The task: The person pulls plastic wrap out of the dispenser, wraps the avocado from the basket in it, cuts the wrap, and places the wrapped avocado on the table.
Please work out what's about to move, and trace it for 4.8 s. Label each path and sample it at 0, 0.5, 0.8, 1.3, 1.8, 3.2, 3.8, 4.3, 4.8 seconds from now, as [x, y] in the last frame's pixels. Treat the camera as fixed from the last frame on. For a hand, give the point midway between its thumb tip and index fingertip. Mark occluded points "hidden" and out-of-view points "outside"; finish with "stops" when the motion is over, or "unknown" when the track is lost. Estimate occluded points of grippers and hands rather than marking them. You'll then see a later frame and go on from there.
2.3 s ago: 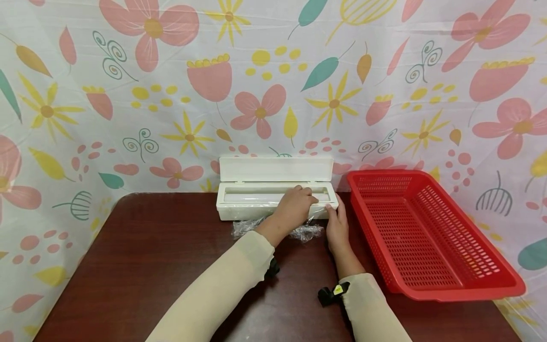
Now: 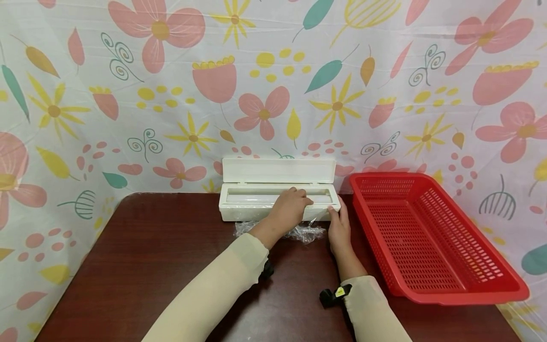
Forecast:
left hand: [317, 205] [315, 205] [313, 204] [312, 204] [311, 205] [305, 204] stops

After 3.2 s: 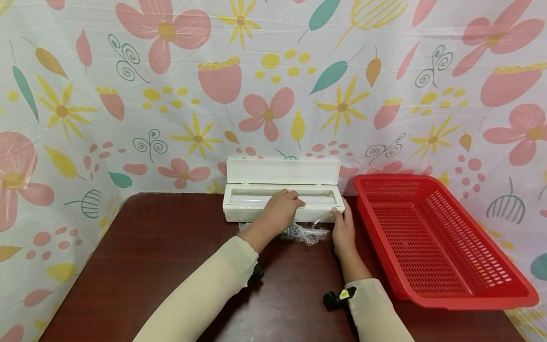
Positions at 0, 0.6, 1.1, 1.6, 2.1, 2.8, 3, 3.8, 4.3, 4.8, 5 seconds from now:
left hand: [309, 205] [307, 205] [306, 205] [304, 206] [303, 206] [302, 204] [301, 205] [299, 205] stops

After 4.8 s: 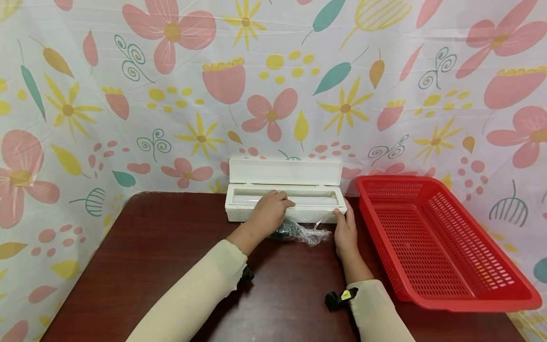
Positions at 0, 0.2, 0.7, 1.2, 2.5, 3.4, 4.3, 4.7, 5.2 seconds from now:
left hand: [299, 204] [299, 205] [298, 205] [297, 205] [292, 205] [289, 204] [286, 204] stops

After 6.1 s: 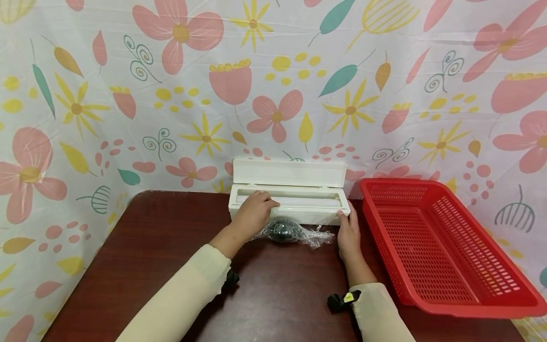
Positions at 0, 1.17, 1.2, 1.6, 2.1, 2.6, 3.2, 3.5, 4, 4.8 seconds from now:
left hand: [283, 206] [282, 206] [282, 206] [280, 206] [278, 206] [275, 206] [274, 206] stops

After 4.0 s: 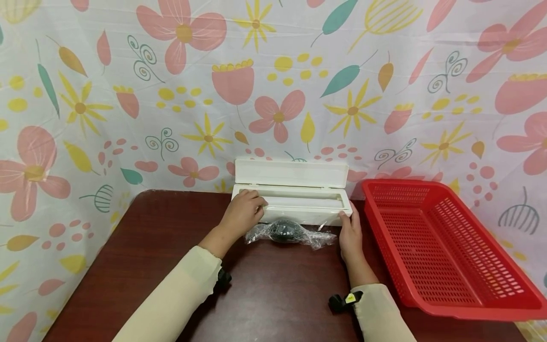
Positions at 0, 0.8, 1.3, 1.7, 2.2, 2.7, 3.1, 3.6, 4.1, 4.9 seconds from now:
left hand: [274, 206] [271, 206] [269, 205] [267, 206] [264, 206] [262, 206] [260, 205] [258, 205] [255, 205] [254, 205]

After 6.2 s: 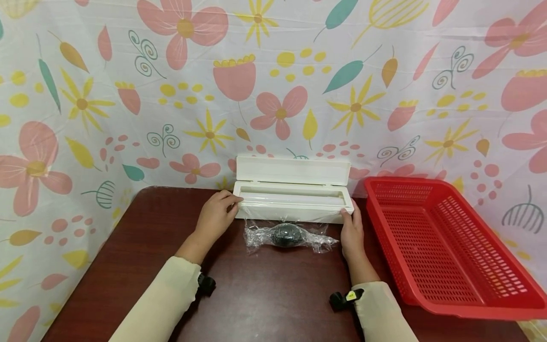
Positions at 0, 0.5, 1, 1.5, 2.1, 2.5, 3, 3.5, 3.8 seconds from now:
left hand: [249, 202] [245, 202] [246, 202] [287, 227] [296, 236] [295, 232] [295, 236] stops
right hand: [357, 204] [356, 203] [357, 204] [357, 203] [357, 203] [357, 203] [358, 202] [358, 195] [351, 193]

